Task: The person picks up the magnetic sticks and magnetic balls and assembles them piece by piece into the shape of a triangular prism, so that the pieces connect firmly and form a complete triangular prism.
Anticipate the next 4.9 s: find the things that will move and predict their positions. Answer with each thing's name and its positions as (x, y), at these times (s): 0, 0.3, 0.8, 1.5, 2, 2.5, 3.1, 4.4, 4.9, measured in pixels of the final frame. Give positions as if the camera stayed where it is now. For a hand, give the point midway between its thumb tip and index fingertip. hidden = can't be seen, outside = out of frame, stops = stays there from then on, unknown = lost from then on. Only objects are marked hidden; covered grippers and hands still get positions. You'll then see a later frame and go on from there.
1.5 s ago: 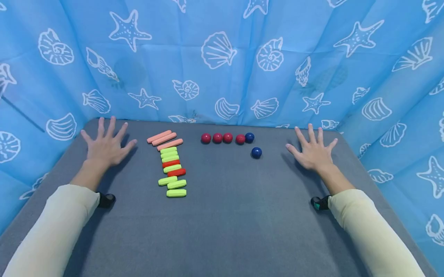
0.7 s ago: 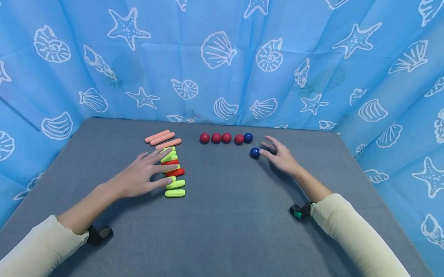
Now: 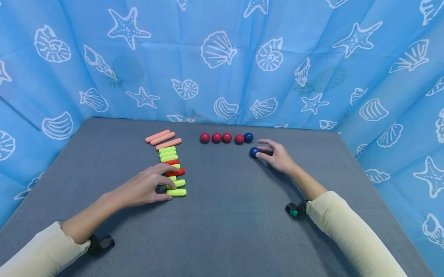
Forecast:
blue magnetic ball: (255, 152) (250, 159) (237, 174) (234, 177) (234, 177) (234, 177) (234, 177) (236, 181) (238, 183)
short lime-green magnetic stick: (176, 192) (186, 190) (210, 180) (219, 176) (219, 176) (219, 176) (219, 176) (223, 177) (226, 175)
red magnetic ball: (205, 138) (205, 138) (205, 138) (205, 138) (205, 138) (205, 138) (204, 164) (208, 174) (215, 168)
left hand: (179, 195) (188, 193) (211, 182) (220, 168) (210, 132) (210, 137) (210, 161) (215, 171) (198, 171)
right hand: (262, 148) (257, 155) (243, 170) (238, 176) (238, 176) (239, 176) (238, 175) (239, 177) (241, 181)

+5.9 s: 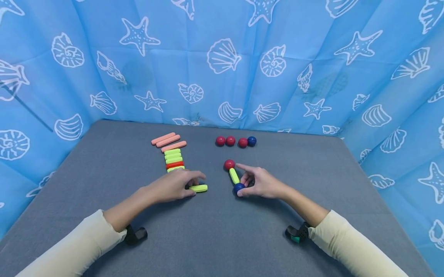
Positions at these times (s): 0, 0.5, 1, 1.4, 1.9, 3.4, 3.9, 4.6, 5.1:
short lime-green magnetic stick: (198, 188) (221, 187) (226, 188) stops
short lime-green magnetic stick: (171, 181) (171, 181) (173, 182) (174, 183) (182, 183) (221, 174) stops
red magnetic ball: (220, 141) (220, 141) (220, 141) (220, 141) (220, 141) (220, 141) (221, 141) (213, 155) (205, 180)
left hand: (205, 188) (226, 184) (222, 179) (185, 177) (186, 182) (225, 158) (225, 135) (219, 149) (212, 174)

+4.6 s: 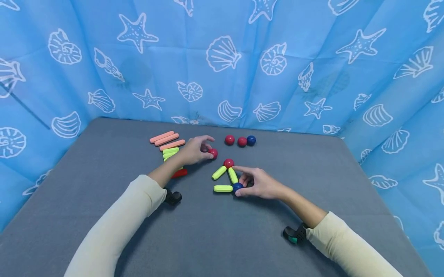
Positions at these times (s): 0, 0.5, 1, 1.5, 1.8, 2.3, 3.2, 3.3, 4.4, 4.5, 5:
red magnetic ball: (212, 154) (204, 180) (208, 188) (208, 187) (209, 187) (210, 187) (211, 187) (211, 187) stops
short red magnetic stick: (180, 173) hidden hidden hidden hidden hidden hidden hidden (184, 176) (187, 176) (219, 158)
left hand: (218, 148) (210, 174) (215, 181) (214, 181) (214, 181) (216, 180) (218, 181) (217, 181) (189, 176) (194, 175) (226, 161)
right hand: (238, 180) (238, 180) (238, 180) (239, 170) (233, 162) (231, 163) (234, 166) (237, 173) (239, 183) stops

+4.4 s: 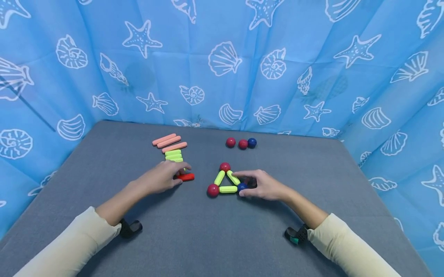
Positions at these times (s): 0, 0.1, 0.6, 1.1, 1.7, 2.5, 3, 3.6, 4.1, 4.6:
short red magnetic stick: (186, 177) (189, 177) (221, 159) (225, 159) stops
short lime-green magnetic stick: (175, 170) (175, 170) (175, 170) (175, 170) (177, 170) (192, 174) (213, 184) (213, 185) stops
left hand: (191, 177) (196, 176) (228, 162) (230, 162) (190, 163) (197, 172) (219, 185) (220, 193) stops
right hand: (241, 184) (241, 184) (240, 184) (240, 183) (241, 183) (241, 184) (240, 184) (240, 182) (240, 182) (254, 147)

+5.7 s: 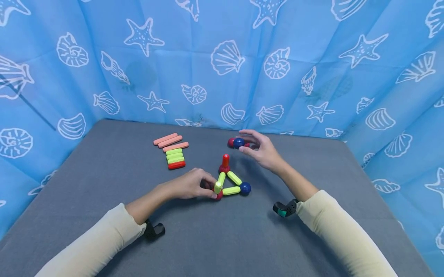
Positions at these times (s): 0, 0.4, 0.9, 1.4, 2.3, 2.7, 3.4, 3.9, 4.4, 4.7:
blue magnetic ball: (239, 143) (228, 152) stops
red magnetic ball: (245, 144) (245, 144) (245, 144) (245, 144) (220, 178) stops
left hand: (222, 193) (222, 193) (223, 193) (222, 193) (221, 193) (222, 193) (224, 191) (223, 192) (198, 160) (172, 143)
right hand: (243, 141) (233, 150) (246, 137) (250, 141) (225, 174) (225, 175) (245, 182) stops

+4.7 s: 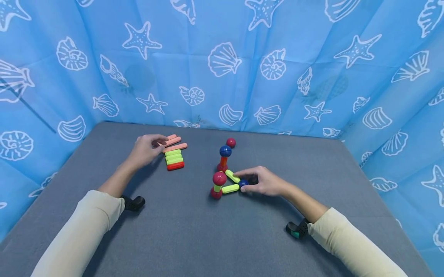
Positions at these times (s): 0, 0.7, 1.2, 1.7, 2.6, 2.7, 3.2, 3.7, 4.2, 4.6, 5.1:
long pink magnetic stick: (175, 147) (175, 146) (192, 146) (213, 165) (222, 165) stops
short red magnetic stick: (176, 166) (176, 166) (176, 166) (176, 166) (176, 166) (176, 166) (176, 166) (176, 166) (186, 159) (206, 158) (220, 164)
left hand: (171, 144) (170, 144) (187, 132) (215, 153) (226, 154) (224, 155) (185, 155) (176, 167) (186, 151) (207, 147) (222, 153)

